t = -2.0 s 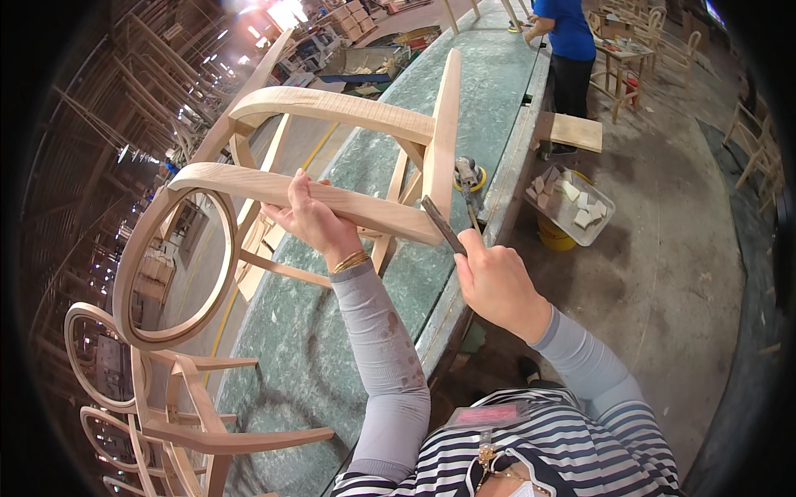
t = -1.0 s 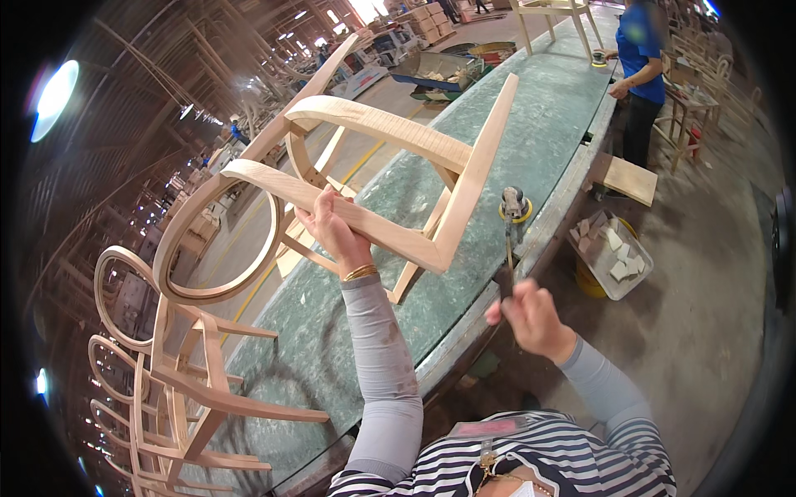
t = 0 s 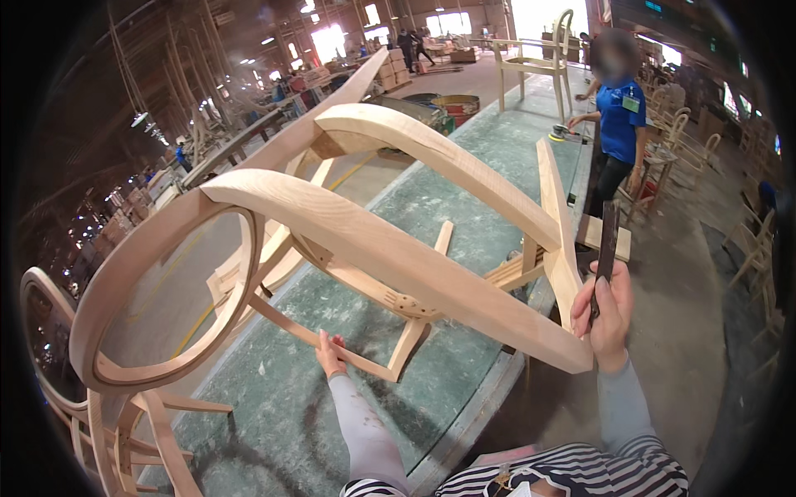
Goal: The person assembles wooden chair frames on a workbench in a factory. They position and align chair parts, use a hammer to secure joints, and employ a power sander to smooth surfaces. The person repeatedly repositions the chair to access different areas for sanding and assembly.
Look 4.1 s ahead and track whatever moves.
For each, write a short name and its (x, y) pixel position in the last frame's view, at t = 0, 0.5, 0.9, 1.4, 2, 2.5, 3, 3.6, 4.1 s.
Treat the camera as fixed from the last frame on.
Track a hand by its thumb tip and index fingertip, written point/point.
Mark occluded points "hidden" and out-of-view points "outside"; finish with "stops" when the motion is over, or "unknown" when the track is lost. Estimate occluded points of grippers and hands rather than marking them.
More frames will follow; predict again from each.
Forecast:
wooden armchair frame with oval back: (361, 242) (380, 205) (426, 141) (448, 127) (439, 128) (454, 126) (485, 137) stops
flat dark metal file: (606, 252) (623, 121) (592, 72) (585, 109) (575, 143) (552, 226) (507, 278) (438, 406) (419, 490)
yellow pneumatic orbital sander: (517, 266) (517, 266) (517, 266) (517, 266) (517, 266) (517, 266) (517, 266) (529, 254) (523, 269)
left hand: (320, 326)/(326, 331) (321, 333)/(326, 339) (306, 250)/(301, 267) (380, 102)/(370, 112) (344, 82)/(340, 93) (399, 72)/(398, 76) (446, 254)/(434, 254) (434, 399)/(433, 399) (412, 489)/(416, 491)
right hand: (604, 277)/(592, 268) (631, 131)/(616, 126) (598, 89)/(588, 87) (587, 106)/(583, 106) (573, 145)/(572, 147) (560, 233)/(555, 236) (517, 283)/(513, 285) (524, 253)/(529, 232) (522, 270)/(513, 250)

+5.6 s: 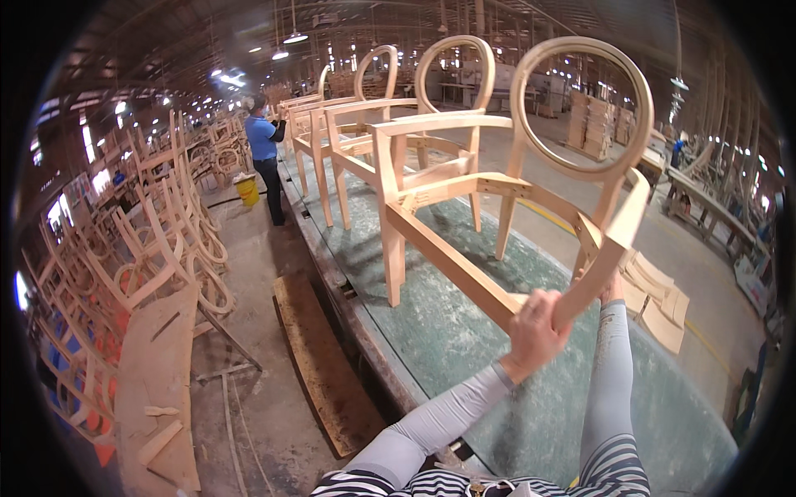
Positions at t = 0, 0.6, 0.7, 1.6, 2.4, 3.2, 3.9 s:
wooden armchair frame with oval back: (510, 211) (492, 232) (514, 236) (516, 249) (561, 251) (586, 271) (533, 261)
left hand: (569, 316)/(559, 294) (545, 343)/(538, 315) (545, 345)/(539, 319) (378, 238)/(360, 232) (379, 214)/(350, 205) (573, 241)/(579, 224) (639, 265)/(614, 259)
right hand: (608, 250)/(595, 253) (594, 273)/(590, 279) (607, 295)/(604, 291) (647, 293)/(646, 283) (635, 232)/(625, 223) (609, 398)/(615, 395) (557, 472)/(564, 470)

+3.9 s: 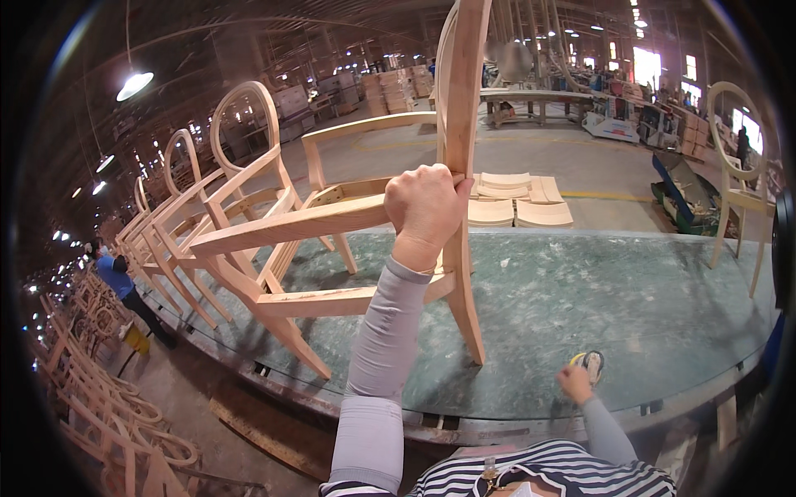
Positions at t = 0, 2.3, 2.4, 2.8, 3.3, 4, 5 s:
yellow pneumatic orbital sander: (588, 367) (588, 367) (588, 367) (588, 367) (588, 367) (582, 367) (558, 349)
left hand: (466, 183)/(440, 193) (399, 225)/(364, 213) (407, 224)/(369, 212) (417, 224)/(376, 215) (415, 223)/(374, 217) (467, 182)/(439, 183) (407, 228)/(366, 215)

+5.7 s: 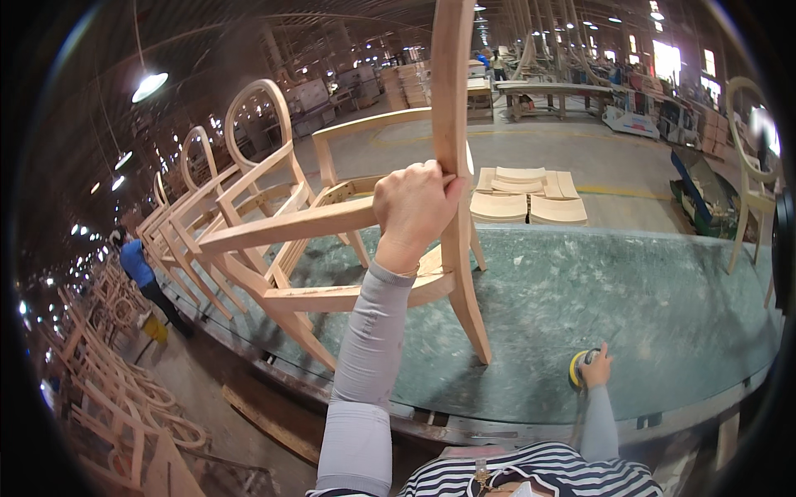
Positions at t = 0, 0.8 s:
wooden armchair frame with oval back: (367, 236) (352, 248)
yellow pneumatic orbital sander: (586, 368) (565, 392)
left hand: (460, 183)/(437, 183) (286, 199)/(284, 220)
right hand: (582, 366)/(606, 341) (499, 227)/(508, 214)

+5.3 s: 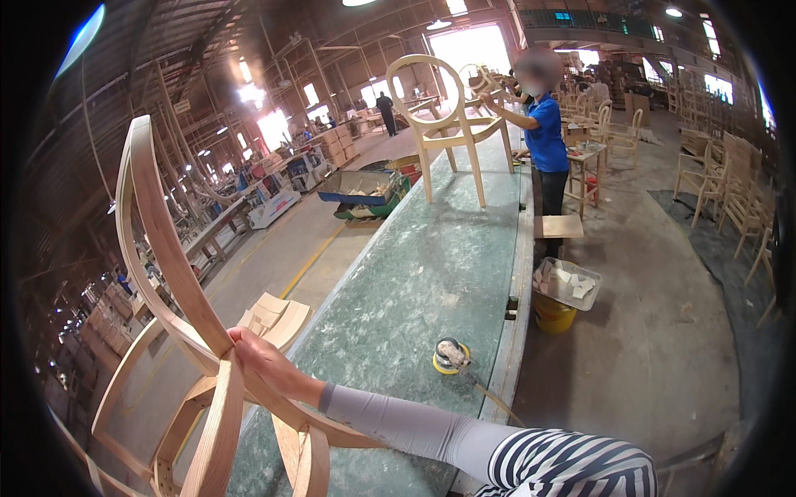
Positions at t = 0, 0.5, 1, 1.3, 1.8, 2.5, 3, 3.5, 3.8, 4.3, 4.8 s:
wooden armchair frame with oval back: (230, 398) (233, 398) (219, 412) (215, 451) (221, 446) (226, 416) (227, 417) (224, 416) (220, 412) (225, 404) (225, 412)
right hand: (236, 335)/(219, 337) (235, 335)/(219, 338) (232, 338)/(216, 338) (268, 353)/(257, 320) (273, 382)/(240, 353) (270, 382)/(240, 341) (278, 386)/(247, 343) (273, 392)/(252, 348) (271, 402)/(264, 373) (272, 405)/(265, 378) (558, 329)/(558, 318)

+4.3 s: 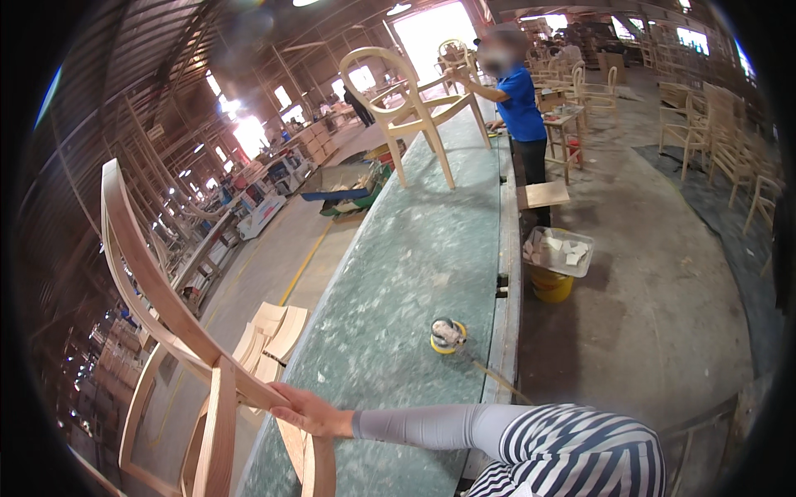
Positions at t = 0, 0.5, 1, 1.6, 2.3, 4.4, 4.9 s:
wooden armchair frame with oval back: (230, 416) (225, 425) (245, 441) (217, 432) (184, 431) hidden (189, 337)
right hand: (272, 410)/(264, 386) (548, 299)/(547, 288) (489, 294)/(487, 297) (304, 329)/(266, 298) (194, 278)/(191, 281) (598, 329)/(602, 317) (689, 267)/(688, 266)

